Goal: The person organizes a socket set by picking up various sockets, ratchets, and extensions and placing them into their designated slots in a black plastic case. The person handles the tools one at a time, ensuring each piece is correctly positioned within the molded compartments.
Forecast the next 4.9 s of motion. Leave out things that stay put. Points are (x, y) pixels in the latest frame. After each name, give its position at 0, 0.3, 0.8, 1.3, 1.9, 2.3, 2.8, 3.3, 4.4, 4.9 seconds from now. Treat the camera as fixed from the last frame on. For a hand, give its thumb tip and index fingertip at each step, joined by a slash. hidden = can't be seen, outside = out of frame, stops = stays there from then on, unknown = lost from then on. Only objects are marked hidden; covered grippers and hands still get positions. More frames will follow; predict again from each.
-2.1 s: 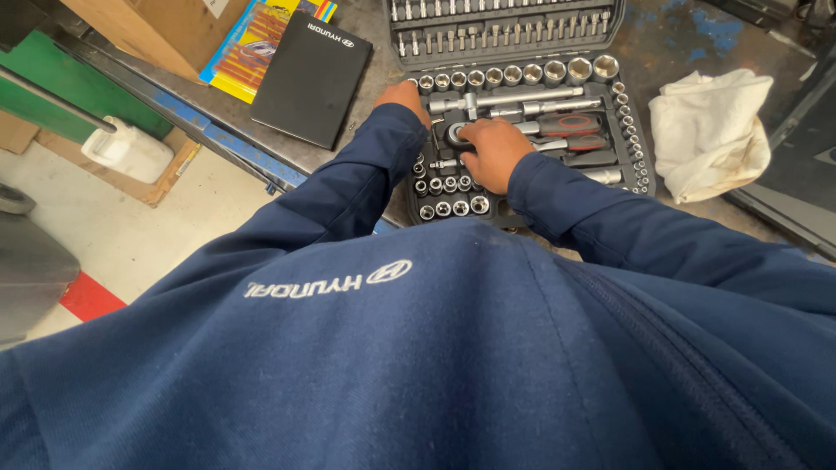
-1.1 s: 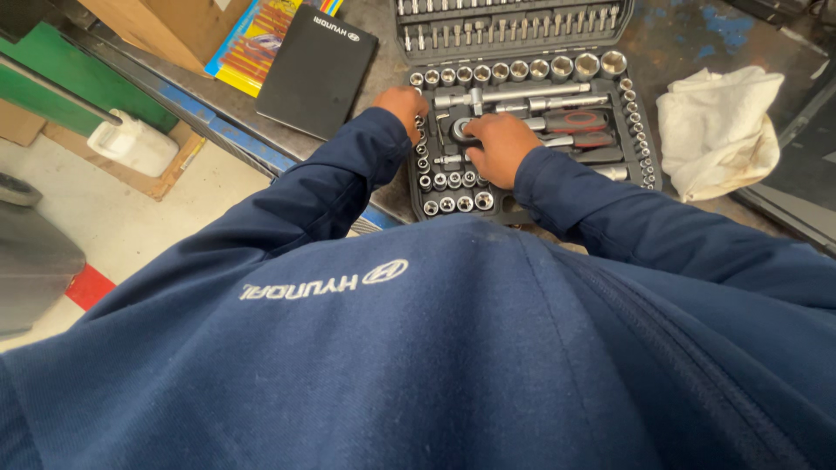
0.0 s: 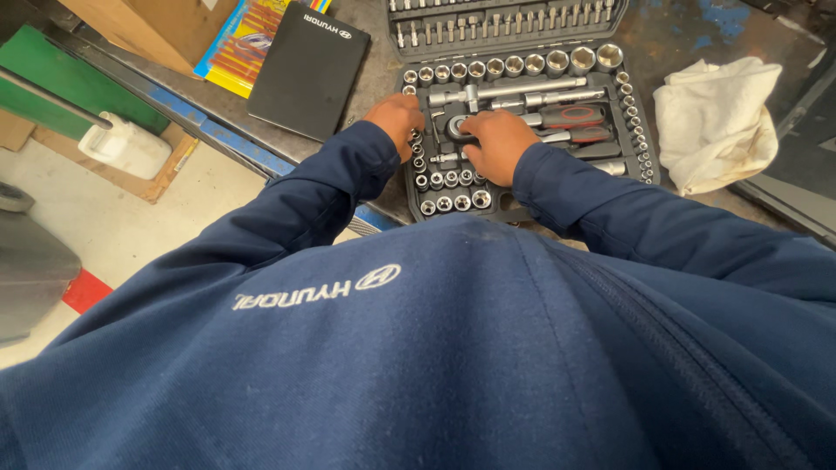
left hand: (404, 142)/(420, 128) (404, 142)/(421, 129) (405, 143)/(419, 131) (419, 134)/(412, 125) (413, 137)/(421, 126) (411, 130)/(422, 124) (409, 139)/(420, 130) (406, 149)/(425, 136) (415, 168)/(432, 155) (417, 173)/(426, 156)

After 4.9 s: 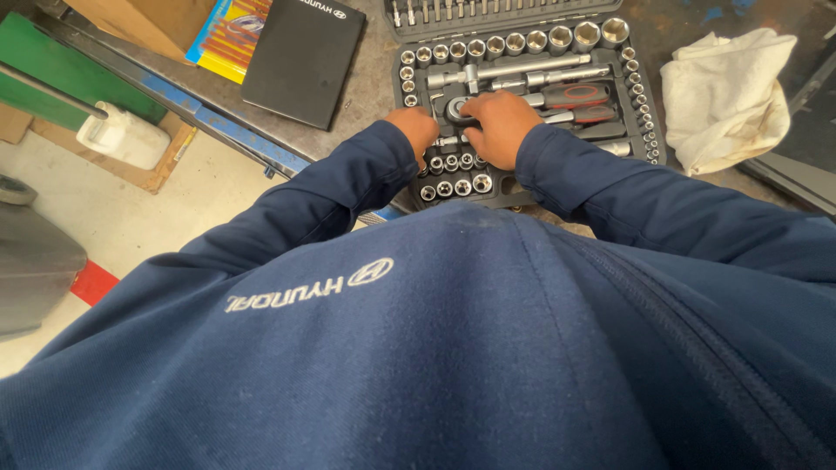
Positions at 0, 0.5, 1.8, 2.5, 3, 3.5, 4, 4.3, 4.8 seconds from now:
left hand: (416, 159)/(424, 142) (416, 162)/(424, 147) (421, 168)/(423, 154) (448, 178)/(434, 153) (449, 170)/(454, 155) (455, 166)/(456, 152) (458, 169)/(470, 153) (463, 166)/(472, 150) (465, 169)/(473, 153)
right hand: (468, 133)/(464, 110) (467, 134)/(463, 112) (470, 133)/(465, 111) (469, 135)/(466, 113) (470, 135)/(465, 115) (471, 134)/(466, 113) (471, 135)/(464, 118) (476, 136)/(465, 118) (493, 171)/(481, 154)

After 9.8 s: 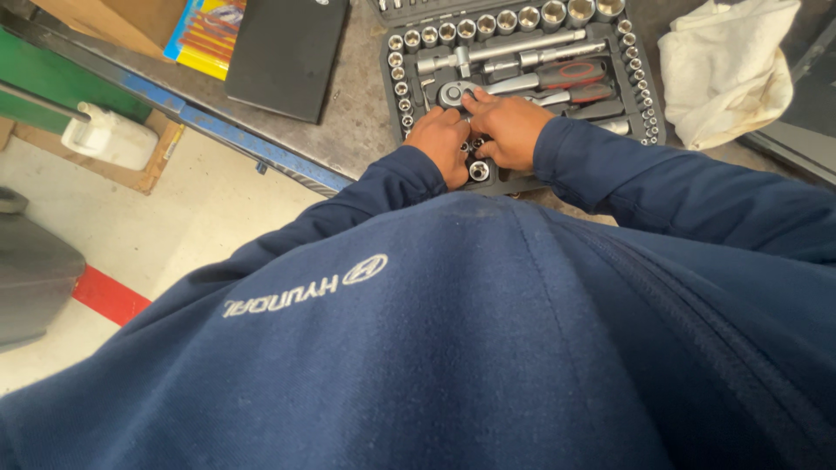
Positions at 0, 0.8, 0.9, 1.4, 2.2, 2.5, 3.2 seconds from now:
left hand: (459, 158)/(464, 140) (462, 153)/(466, 136) (461, 152)/(469, 136) (463, 148)/(464, 133) (460, 156)/(466, 139) (459, 156)/(466, 139) (449, 146)/(450, 130)
right hand: (481, 158)/(475, 136) (482, 155)/(478, 136) (482, 154)/(473, 130) (477, 149)/(481, 133) (485, 154)/(470, 137) (482, 153)/(476, 135) (483, 143)/(479, 114)

